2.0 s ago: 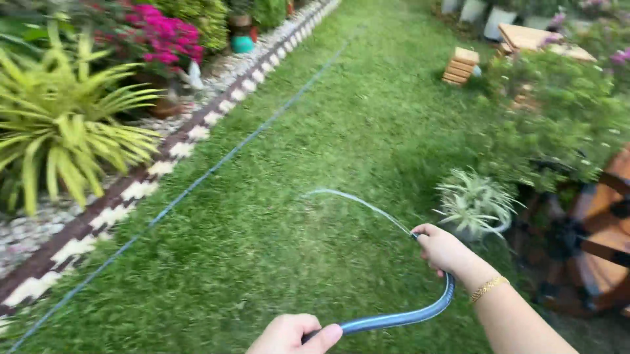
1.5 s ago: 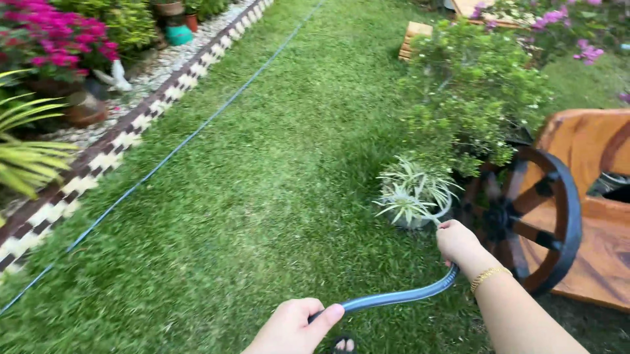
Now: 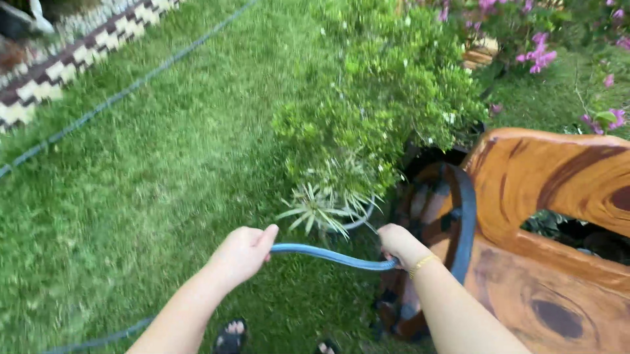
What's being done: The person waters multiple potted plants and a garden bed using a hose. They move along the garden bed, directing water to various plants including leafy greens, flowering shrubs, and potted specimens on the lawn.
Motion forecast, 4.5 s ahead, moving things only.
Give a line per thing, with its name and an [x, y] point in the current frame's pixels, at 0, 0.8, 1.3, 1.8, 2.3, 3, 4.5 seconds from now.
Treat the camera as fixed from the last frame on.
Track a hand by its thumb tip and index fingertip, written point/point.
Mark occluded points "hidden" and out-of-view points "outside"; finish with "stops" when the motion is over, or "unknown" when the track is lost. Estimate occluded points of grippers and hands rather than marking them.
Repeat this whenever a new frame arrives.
blue garden hose: [325, 254] [306, 268] [307, 259] [342, 256] [360, 274] [358, 277] [367, 247]
left hand: [275, 230]/[268, 266] [253, 248]/[246, 286] [254, 236]/[246, 272] [298, 241]/[294, 274] [318, 263]/[321, 301] [313, 273]/[320, 306] [354, 260]/[341, 267]
right hand: [380, 244]/[382, 248] [366, 241]/[358, 242] [363, 234]/[360, 235] [384, 225]/[380, 226] [398, 229]/[390, 229] [394, 228]/[387, 226] [408, 228]/[403, 225]

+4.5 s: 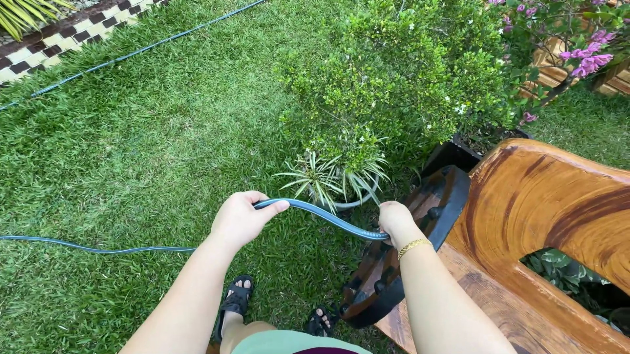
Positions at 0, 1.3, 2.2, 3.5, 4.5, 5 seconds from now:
blue garden hose: [323, 213] [312, 221] [311, 220] [338, 237] [354, 240] [355, 243]
left hand: [285, 208]/[274, 213] [277, 214]/[266, 220] [276, 215]/[266, 220] [310, 226]/[291, 238] [326, 238]/[312, 244] [325, 242]/[312, 248]
right hand: [381, 216]/[379, 212] [366, 216]/[360, 216] [370, 208]/[364, 208] [402, 221]/[391, 220] [411, 214]/[403, 214] [419, 213]/[413, 214]

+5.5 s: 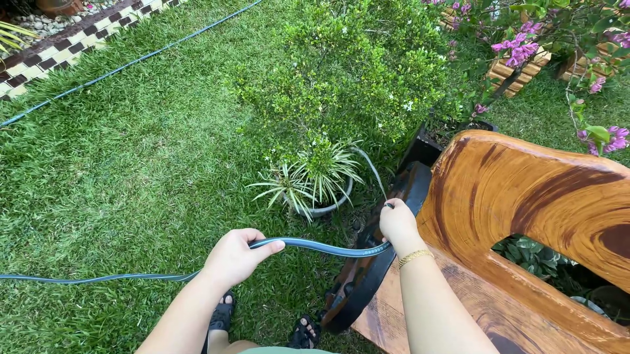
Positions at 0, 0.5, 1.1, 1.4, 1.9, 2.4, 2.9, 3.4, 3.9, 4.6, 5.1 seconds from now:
blue garden hose: [317, 246] [315, 246] [309, 247] [307, 248] [304, 249] [303, 246] [303, 247] [301, 248] [299, 253] stops
left hand: [280, 249]/[268, 257] [278, 250]/[266, 259] [271, 246]/[259, 254] [267, 250]/[256, 257] [263, 251]/[252, 259] [265, 249]/[254, 256] [263, 250]/[252, 257] [260, 251]/[249, 259] [257, 258]/[247, 266] stops
right hand: [387, 208]/[382, 209] [386, 207]/[382, 208] [371, 219]/[367, 222] [368, 222]/[364, 226] [366, 223]/[363, 225] [368, 222]/[364, 223] [366, 221]/[363, 223] stops

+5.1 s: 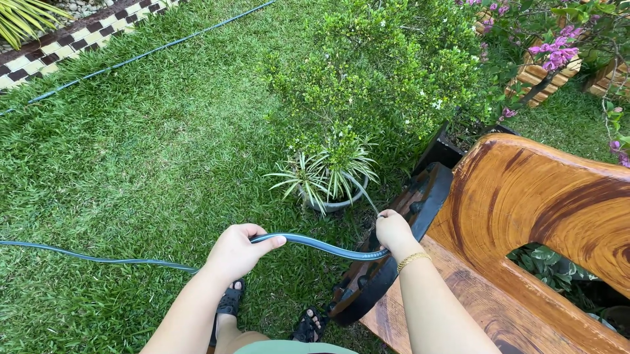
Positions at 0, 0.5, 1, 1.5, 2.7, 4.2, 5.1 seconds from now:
blue garden hose: [317, 244] [320, 249] [318, 252] [315, 253] [304, 253] [296, 251] [296, 255]
left hand: [281, 244]/[270, 250] [283, 250]/[272, 256] [282, 255]/[271, 262] [277, 255]/[267, 260] [263, 254]/[253, 260] [254, 255]/[245, 261] [256, 258]/[246, 265]
right hand: [381, 220]/[376, 222] [386, 224]/[381, 227] [382, 228]/[377, 231] [379, 227]/[375, 232] [365, 227]/[362, 229] [361, 216]/[355, 217] [355, 224]/[350, 226]

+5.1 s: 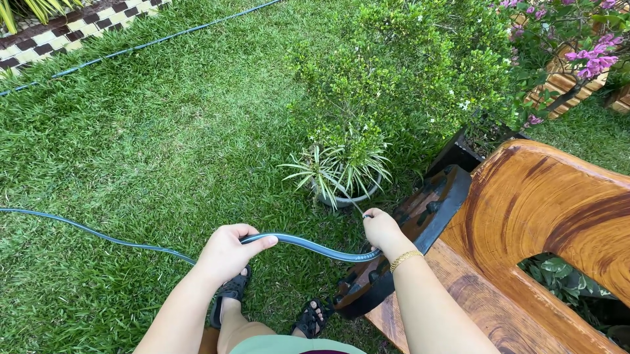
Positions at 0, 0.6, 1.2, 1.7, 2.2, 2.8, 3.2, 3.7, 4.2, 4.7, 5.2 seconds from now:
blue garden hose: [310, 246] [316, 249] [320, 251] [322, 252] [322, 251] [332, 229] [336, 197] [338, 136] [361, 135] [428, 150] [486, 112]
left hand: [275, 244]/[264, 250] [279, 246]/[269, 251] [285, 247]/[274, 252] [291, 243]/[276, 253] [290, 242]/[276, 252] [296, 221]/[286, 226] [282, 188]/[278, 185] [243, 114]/[225, 134] [267, 98]/[283, 98] [349, 111]/[371, 99] [431, 82]/[446, 73]
right hand: [369, 221]/[363, 222] [380, 225]/[375, 228] [382, 228]/[377, 232] [384, 233]/[377, 233] [381, 231]/[376, 231] [393, 222]/[393, 223] [417, 218]/[417, 203] [456, 208]/[450, 195] [464, 208]/[463, 204] [557, 185]/[550, 188] [576, 139]/[560, 141]

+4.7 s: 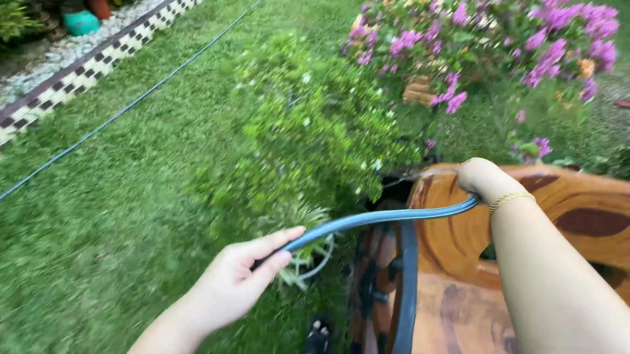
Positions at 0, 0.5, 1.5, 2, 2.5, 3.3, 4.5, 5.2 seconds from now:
blue garden hose: [369, 217] [396, 156] [402, 148] [403, 147] [404, 149] [406, 155] [404, 173] [405, 176]
left hand: [288, 257]/[303, 228] [345, 168]/[352, 150] [369, 149]/[373, 138] [367, 150]/[372, 138] [369, 152]/[373, 141] [376, 154]/[381, 144] [375, 174]/[379, 165] [378, 176]/[382, 166]
right hand: [474, 188]/[470, 190] [465, 142]/[455, 147] [456, 149]/[455, 144] [459, 150]/[454, 145] [460, 147]/[455, 146] [457, 153]/[453, 154] [454, 164]/[453, 164] [455, 165]/[456, 164]

